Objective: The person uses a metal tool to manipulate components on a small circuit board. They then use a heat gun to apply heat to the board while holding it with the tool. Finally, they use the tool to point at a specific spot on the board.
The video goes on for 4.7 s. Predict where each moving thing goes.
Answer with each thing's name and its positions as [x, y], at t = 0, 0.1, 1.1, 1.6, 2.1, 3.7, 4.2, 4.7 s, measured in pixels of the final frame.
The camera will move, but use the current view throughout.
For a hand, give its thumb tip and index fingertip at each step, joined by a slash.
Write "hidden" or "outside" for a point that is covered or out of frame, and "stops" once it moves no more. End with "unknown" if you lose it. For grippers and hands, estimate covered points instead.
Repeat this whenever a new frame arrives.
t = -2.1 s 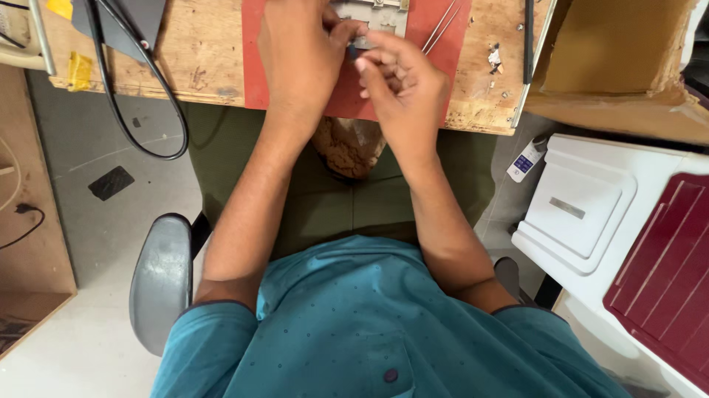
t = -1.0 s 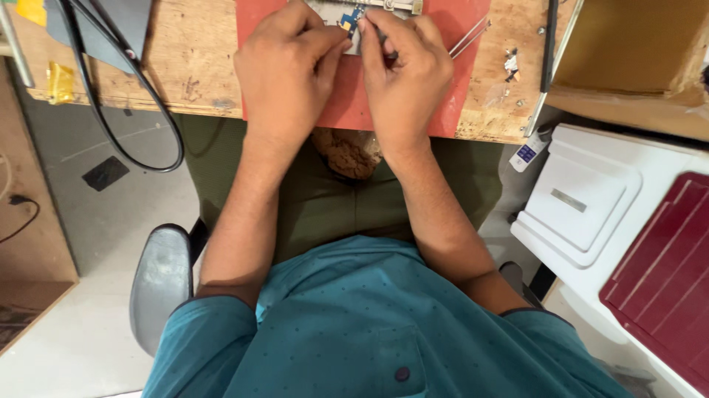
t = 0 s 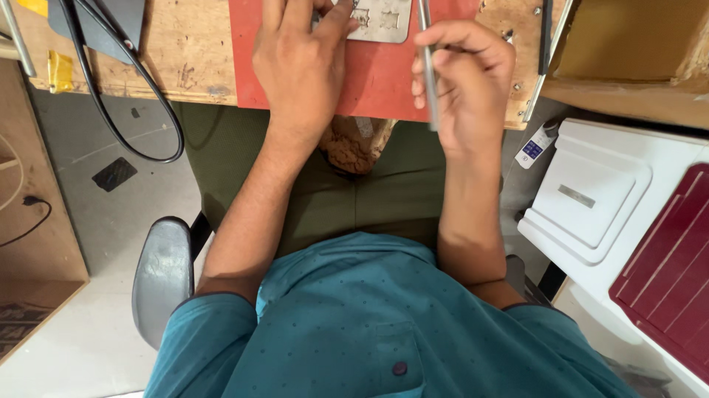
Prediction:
metal tweezers: [428, 61] [449, 58] [420, 40] [512, 29] [489, 101] [431, 123] [449, 50] [412, 57]
right hand: [438, 59]/[427, 45] [454, 68]/[453, 43] [391, 4]/outside [483, 7]/[486, 3] [459, 87]/[481, 68] [405, 100]/[418, 86] [439, 37]/[438, 33] [394, 43]/[398, 37]

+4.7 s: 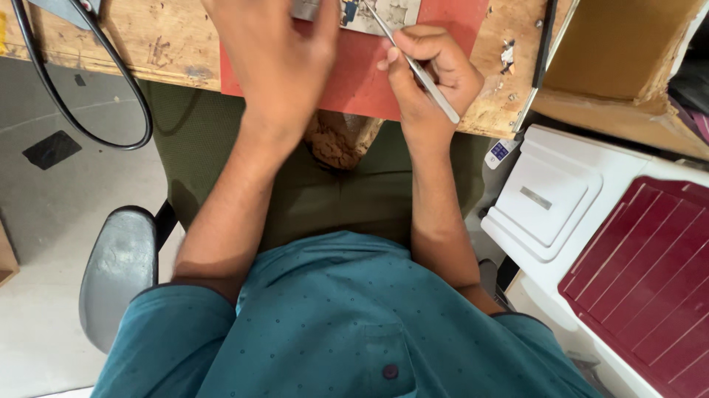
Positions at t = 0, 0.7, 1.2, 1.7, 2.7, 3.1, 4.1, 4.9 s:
metal tweezers: [413, 64] [407, 72] [406, 70] [403, 71] [398, 74] [400, 73] [435, 48] [416, 50]
right hand: [393, 45]/[398, 39] [385, 53]/[391, 51] [385, 51]/[385, 45] [381, 51]/[382, 43] [378, 52]/[377, 42] [380, 52]/[379, 43] [403, 23]/[403, 24] [390, 32]/[394, 28]

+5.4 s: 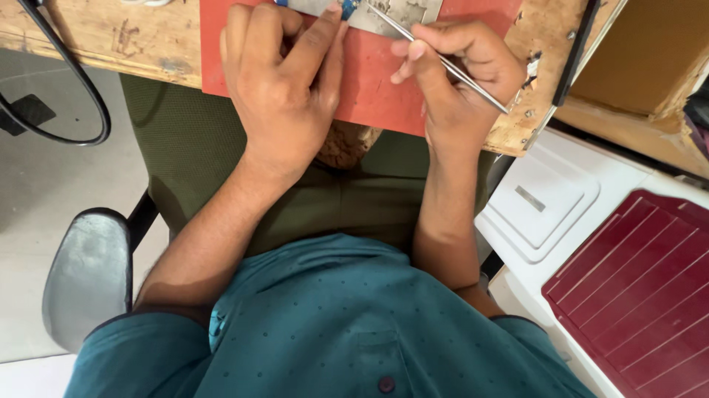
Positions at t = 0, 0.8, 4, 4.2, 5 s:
metal tweezers: [443, 61] [460, 64] [510, 42] [489, 48] [430, 64]
right hand: [414, 36]/[418, 34] [442, 40]/[445, 35] outside unknown

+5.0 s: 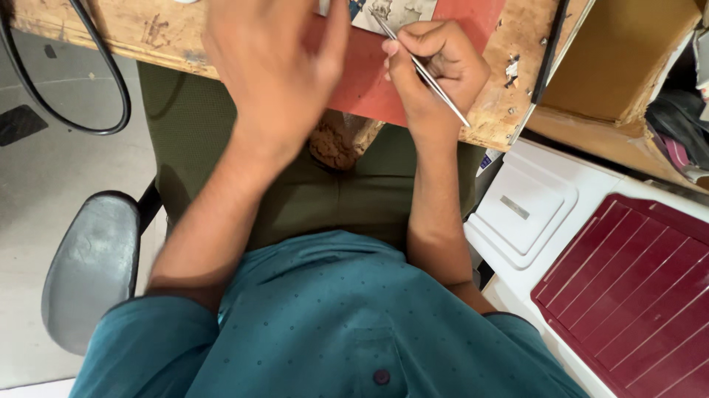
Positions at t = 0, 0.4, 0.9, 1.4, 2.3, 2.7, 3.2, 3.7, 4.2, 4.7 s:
metal tweezers: [423, 71] [417, 70] [418, 81] [412, 82] [417, 78] [416, 79] [463, 84] [512, 86] hidden hidden
right hand: [395, 42]/[408, 47] [388, 44]/[399, 46] [385, 47]/[400, 55] [384, 48]/[399, 61] [388, 45]/[401, 52] [386, 46]/[399, 53] [441, 46]/[451, 48] [486, 61]/[491, 63] outside unknown

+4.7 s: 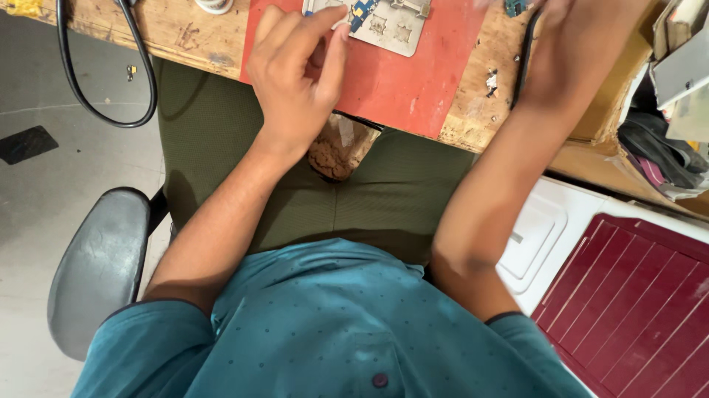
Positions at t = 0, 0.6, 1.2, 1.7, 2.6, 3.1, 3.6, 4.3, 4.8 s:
metal tweezers: hidden [459, 75] [448, 106] [454, 100] [429, 102] [444, 110] [447, 108] [406, 93] [387, 66]
pale pink cleaning cloth: hidden [390, 66] [380, 66] [398, 68] [371, 55] [357, 55] [379, 67] [359, 43] [361, 52]
left hand: [347, 28]/[344, 7] [384, 65]/[390, 52] [377, 58]/[385, 54] [395, 74]/[401, 63] [354, 47]/[359, 37] [364, 54]/[356, 44] [369, 64]/[373, 56] [356, 45]/[375, 58] [369, 52]/[383, 44]

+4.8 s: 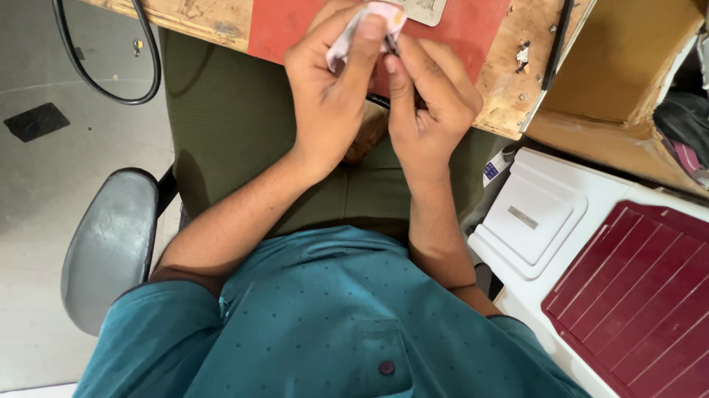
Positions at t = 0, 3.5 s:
metal tweezers: [393, 46] [437, 83]
pale pink cleaning cloth: [366, 31] outside
right hand: [391, 56]/[404, 33] [372, 21]/outside

